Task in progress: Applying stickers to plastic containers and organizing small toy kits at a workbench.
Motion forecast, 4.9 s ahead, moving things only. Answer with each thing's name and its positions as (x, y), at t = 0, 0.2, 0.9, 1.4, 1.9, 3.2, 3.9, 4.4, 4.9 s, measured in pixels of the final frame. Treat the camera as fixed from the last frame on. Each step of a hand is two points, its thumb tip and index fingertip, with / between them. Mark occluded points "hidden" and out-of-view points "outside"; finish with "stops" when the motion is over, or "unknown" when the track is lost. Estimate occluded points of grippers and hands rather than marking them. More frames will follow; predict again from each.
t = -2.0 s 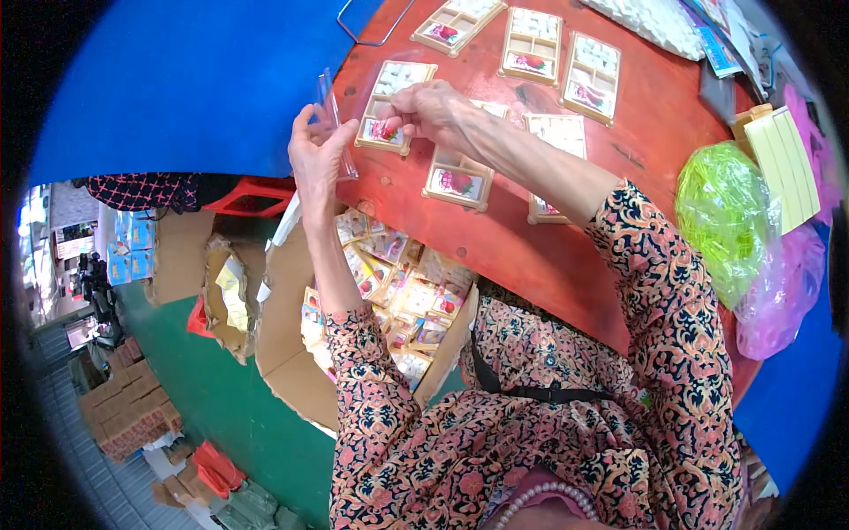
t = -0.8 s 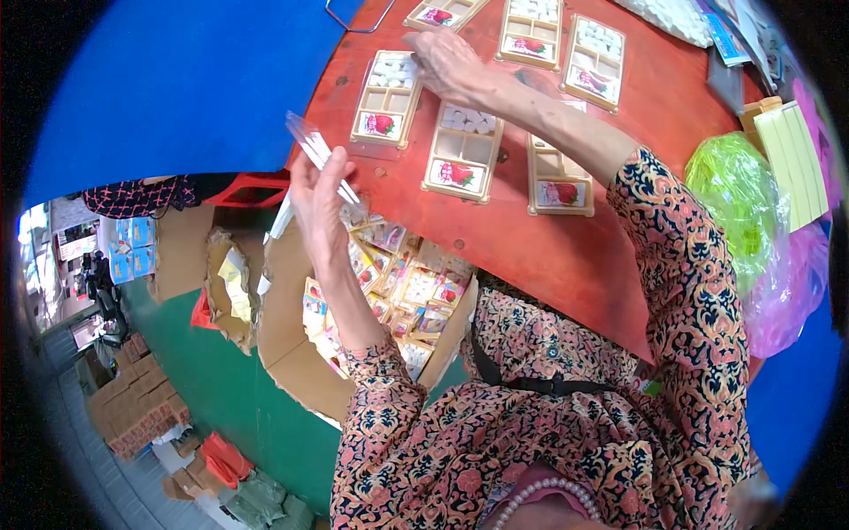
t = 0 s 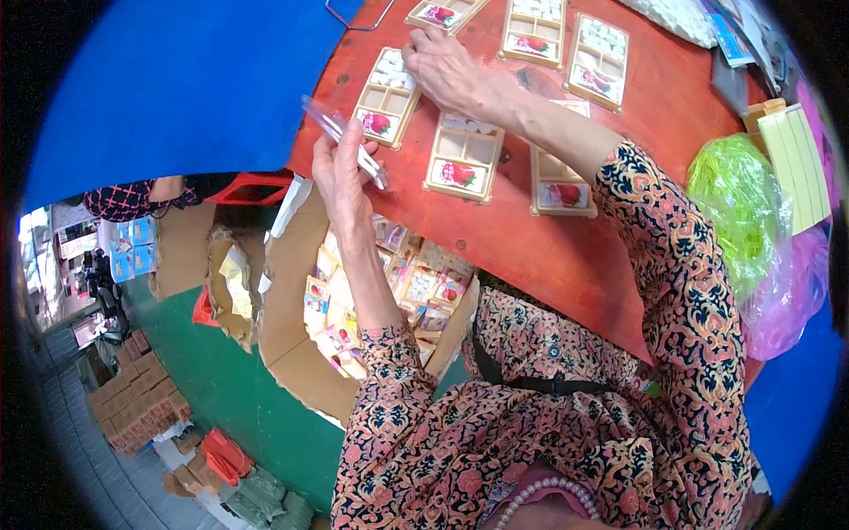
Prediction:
clear plastic lids: (345, 142) (344, 144) (386, 139) (588, 74) (711, 92) (768, 125) (774, 131) stops
yellow-backed sticker sheet: (796, 167) (796, 167) (796, 167) (796, 167) (796, 167) (796, 167) (774, 148) (794, 148) (769, 203)
beige toy kit tray: (562, 164) (562, 164) (555, 156) (552, 191) stops
left hand: (349, 122)/(346, 126) (343, 123)/(341, 128) (371, 124)/(375, 107) (545, 97)/(530, 72) (639, 96)/(605, 65) (371, 122)/(359, 94) (349, 136)/(340, 121) (394, 132)/(390, 105) (674, 159)/(660, 105)
right hand: (418, 70)/(417, 62) (405, 69)/(400, 57) (564, 180)/(552, 149) (564, 170)/(563, 131) (695, 117)/(692, 137) (730, 139)/(738, 136) (813, 175)/(820, 186) unknown

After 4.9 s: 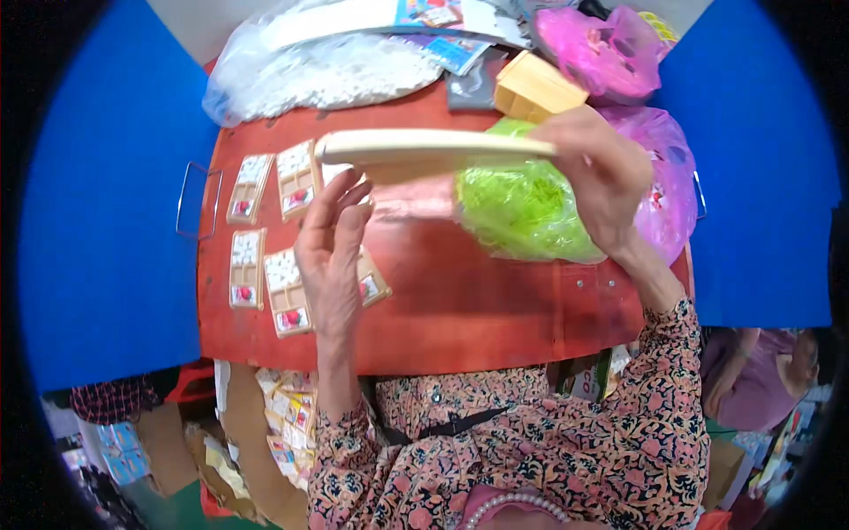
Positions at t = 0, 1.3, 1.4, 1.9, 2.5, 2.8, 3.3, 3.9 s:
yellow-backed sticker sheet: (435, 150) (460, 177) (469, 185) (447, 173) (411, 199) (384, 159) (384, 163) (350, 172)
left hand: (348, 202)/(347, 173) (332, 208)/(340, 187) (347, 205)/(350, 179) (331, 245)/(322, 220) (247, 172)/(256, 110) (238, 157)/(239, 111) (267, 152)/(254, 121) (241, 179)/(227, 134)
right hand: (537, 153)/(542, 132) (597, 129)/(522, 118) (561, 170)/(518, 141) (555, 218)/(546, 170) (510, 232)/(482, 193) (498, 187)/(468, 157) (468, 173)/(446, 139) (472, 172)/(441, 132)

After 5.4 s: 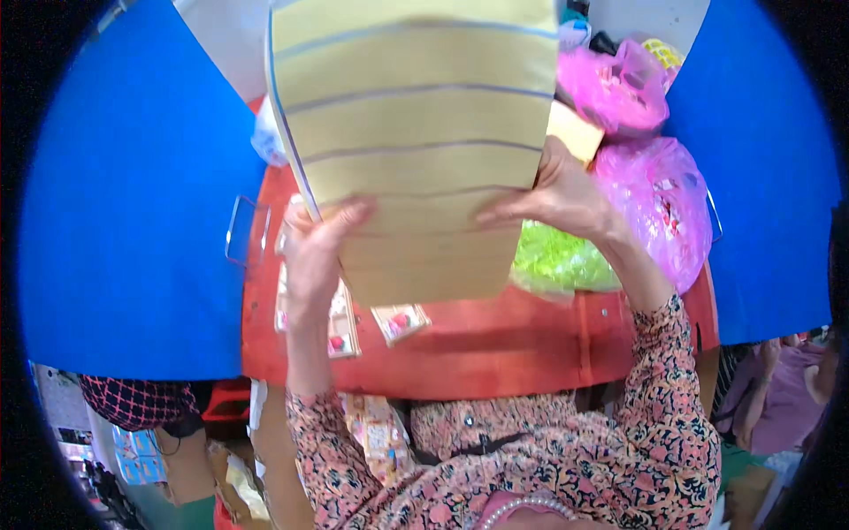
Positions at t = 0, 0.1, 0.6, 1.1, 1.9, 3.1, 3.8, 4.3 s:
yellow-backed sticker sheet: (418, 152) (422, 168) (407, 201) (445, 272) (464, 262) (502, 257) (498, 282) (509, 287)
purple sticker label: hidden hidden hidden (426, 185) (446, 197) (469, 204) (492, 223) (508, 231)
left hand: (367, 197)/(370, 186) (367, 200)/(371, 185) (336, 210)/(349, 199) (326, 196)/(367, 191) (397, 230)/(407, 226) (409, 252)/(421, 236) (435, 246)/(452, 238) (454, 271)/(456, 253)
right hand: (482, 220)/(464, 179) (485, 217)/(468, 181) (472, 173)/(466, 168) (479, 173)/(462, 161) (518, 156)/(499, 163) (538, 176)/(525, 164) (470, 238)/(456, 212) (450, 237)/(445, 219)

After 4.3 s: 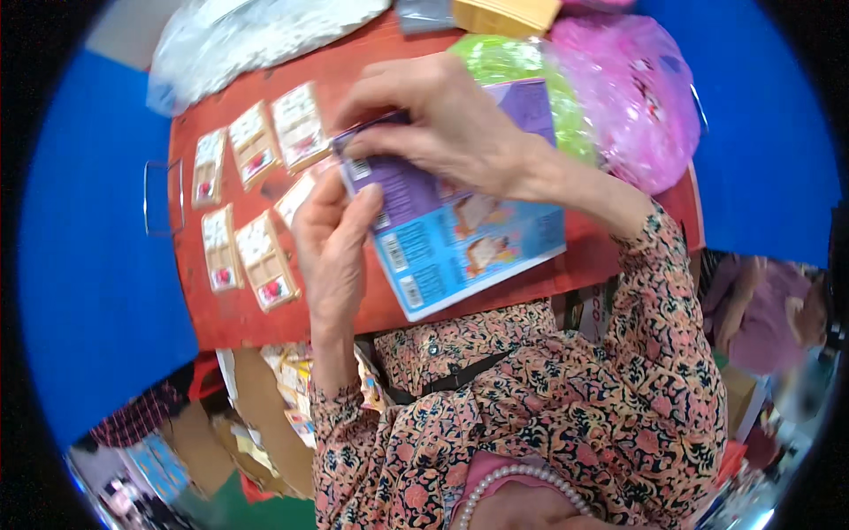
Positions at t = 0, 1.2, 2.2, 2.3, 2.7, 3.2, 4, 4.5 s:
yellow-backed sticker sheet: (454, 205) (423, 227) (426, 204) (436, 192) (486, 110) stops
purple sticker label: (444, 119) (373, 161) (420, 108) (501, 61) (760, 82) (509, 123) (371, 262) (331, 269)
beige toy kit tray: (297, 201) (297, 201) (297, 201) (297, 201) (297, 201) (297, 201) (334, 246) (310, 243)
left hand: (375, 186)/(376, 159) (376, 181)/(383, 165) (338, 183)/(343, 167) (311, 174)/(323, 163) (394, 87)/(406, 82) (367, 130)/(350, 108) (359, 245)/(328, 219) (269, 300)/(295, 257)
right hand: (361, 142)/(349, 119) (395, 167)/(396, 146) (441, 78)/(436, 90) (542, 3)/(522, 2) (797, 110)/(791, 92) (560, 76)/(522, 52) (371, 204)/(369, 220) (339, 304)/(325, 277)

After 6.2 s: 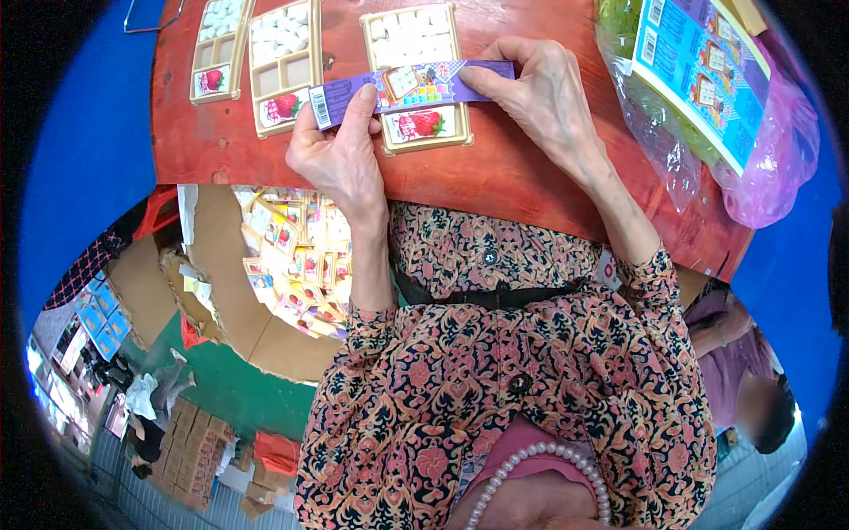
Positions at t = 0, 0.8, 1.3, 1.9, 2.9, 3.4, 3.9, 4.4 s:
purple sticker label: (413, 87) (395, 151) (397, 158) (390, 173) (378, 186) (504, 229) (503, 228) (510, 240)
beige toy kit tray: (417, 77) (393, 138) (390, 150) (381, 164) (333, 176) (539, 289) (541, 274) (532, 276)
left hand: (366, 85)/(359, 88) (351, 160)/(345, 164) (365, 184)/(363, 170) (370, 200)/(354, 183) (332, 203)/(315, 162) (465, 238)/(471, 230) (498, 226)/(514, 209) (517, 229)/(513, 219)
right hand: (470, 72)/(483, 68) (442, 123)/(458, 114) (434, 134)/(450, 122) (434, 129)/(458, 107) (431, 218)/(415, 182) (532, 229)/(518, 215) (536, 219)/(527, 201) (537, 242)/(527, 220)

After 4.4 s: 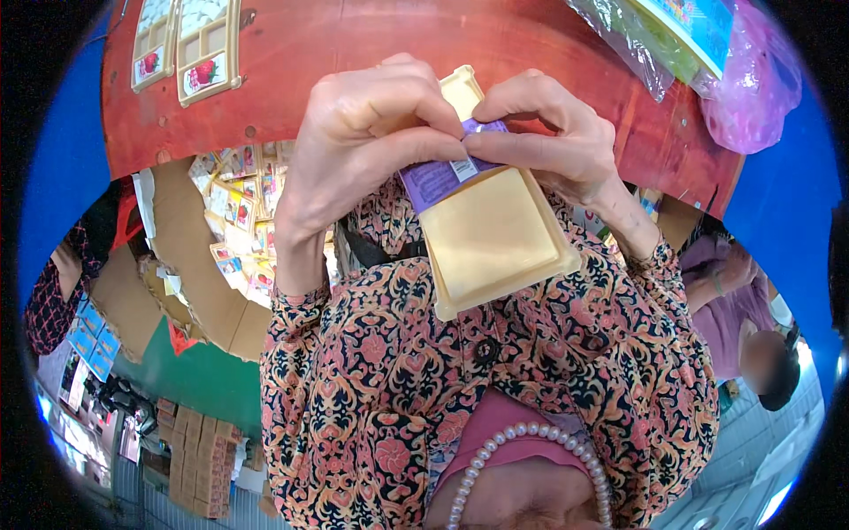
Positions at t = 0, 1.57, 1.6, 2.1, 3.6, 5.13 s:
yellow-backed sticker sheet: (683, 24) (683, 24) (683, 24) outside outside (661, 84)
purple sticker label: (451, 166) (404, 90) (402, 83) (362, 44) hidden hidden
beige toy kit tray: (484, 205) (392, 60) (391, 53) (347, 33) hidden hidden
left hand: (458, 151)/(450, 138) (410, 113)/(408, 71) (401, 101)/(399, 59) (362, 41)/(343, 11) outside (598, 50)/(621, 33)
right hand: (488, 168)/(469, 140) (449, 100)/(440, 57) (453, 96)/(446, 50) (722, 24)/(737, 19) (742, 54)/(733, 37) (657, 60)/(655, 28)

